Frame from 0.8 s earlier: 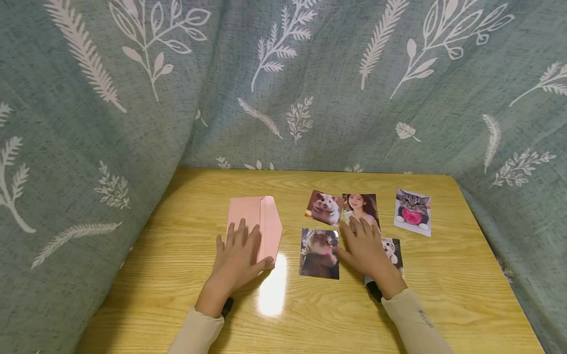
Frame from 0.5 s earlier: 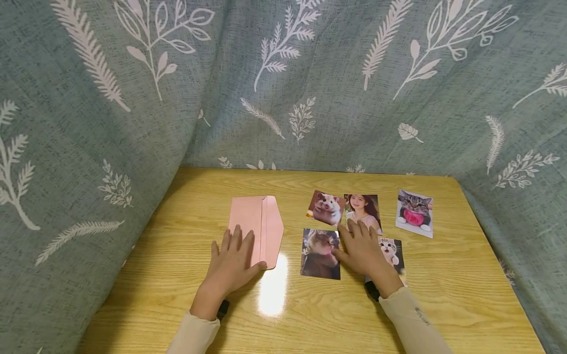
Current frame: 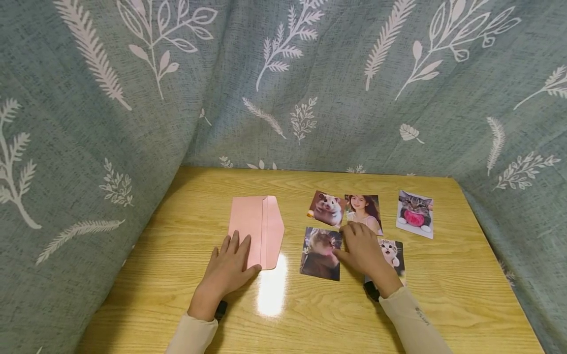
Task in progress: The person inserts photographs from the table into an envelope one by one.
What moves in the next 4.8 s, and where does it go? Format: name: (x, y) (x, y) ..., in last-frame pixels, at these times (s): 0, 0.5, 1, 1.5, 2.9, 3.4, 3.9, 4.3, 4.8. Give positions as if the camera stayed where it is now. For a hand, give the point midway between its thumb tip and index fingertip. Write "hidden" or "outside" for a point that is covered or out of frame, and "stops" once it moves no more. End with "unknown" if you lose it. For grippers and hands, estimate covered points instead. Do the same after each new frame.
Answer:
dark blurry animal photo: (322, 254) (321, 250) (314, 242) (302, 237) (275, 232) (270, 232) stops
right hand: (330, 240) (331, 231) (324, 220) (312, 214) (279, 211) (270, 211) (265, 212) (269, 214) (271, 226)

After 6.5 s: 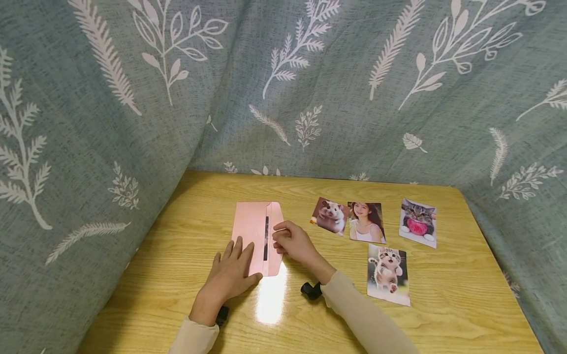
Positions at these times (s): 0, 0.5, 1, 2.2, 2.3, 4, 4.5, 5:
white standing kitten photo: (388, 273) (388, 273) (388, 273) (388, 273) (388, 273) (374, 270) (360, 264) (347, 261)
right hand: (267, 231) (294, 231) (336, 234) (390, 255) (389, 255) (382, 245) (367, 241) (355, 238)

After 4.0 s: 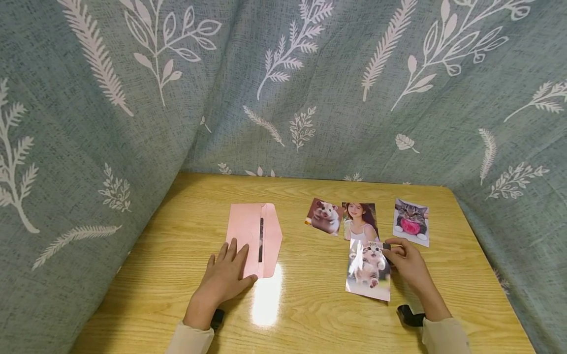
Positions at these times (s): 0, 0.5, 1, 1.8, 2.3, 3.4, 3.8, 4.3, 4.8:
white standing kitten photo: (369, 269) (355, 264) (342, 261) (325, 254) (317, 248) (296, 238) (287, 237) (280, 238) (277, 239)
right hand: (376, 245) (362, 241) (350, 238) (334, 230) (326, 225) (304, 217) (296, 216) (288, 217) (282, 217)

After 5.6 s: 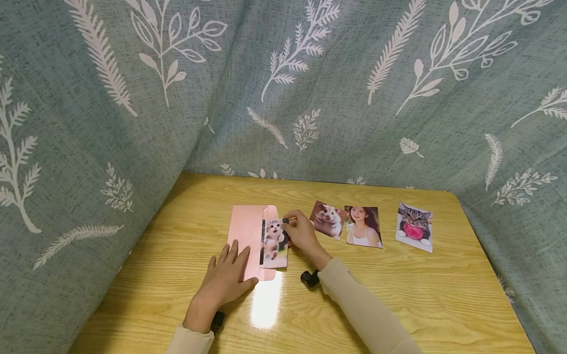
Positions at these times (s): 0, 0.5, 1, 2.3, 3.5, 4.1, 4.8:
white standing kitten photo: (276, 244) (273, 245) (271, 246) (272, 247) (268, 247) (266, 247) (264, 246)
right hand: (276, 221) (271, 221) (268, 222) (277, 235) (270, 234) (265, 235) (261, 234)

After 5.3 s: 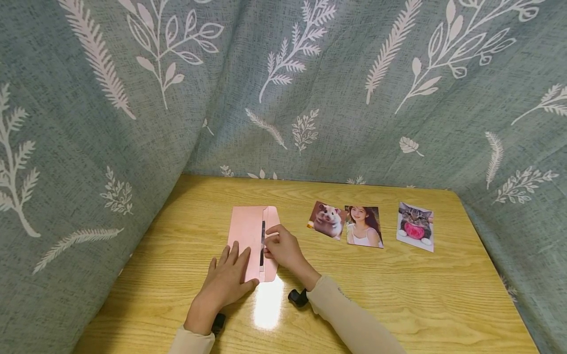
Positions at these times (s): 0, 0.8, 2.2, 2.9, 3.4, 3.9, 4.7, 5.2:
right hand: (258, 236) (268, 234) (328, 211) (335, 213) (335, 214) (339, 210) (338, 210) (333, 211)

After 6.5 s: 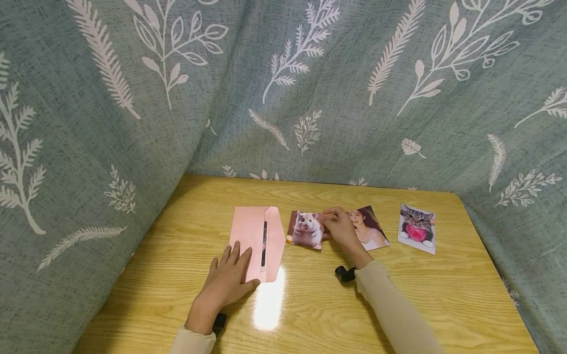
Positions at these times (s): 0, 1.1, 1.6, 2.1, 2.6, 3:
hamster photo: (306, 230) (289, 233) (282, 237) (277, 238) (275, 240) (273, 241)
right hand: (315, 215) (298, 217) (290, 220) (282, 222) (277, 222) (273, 224)

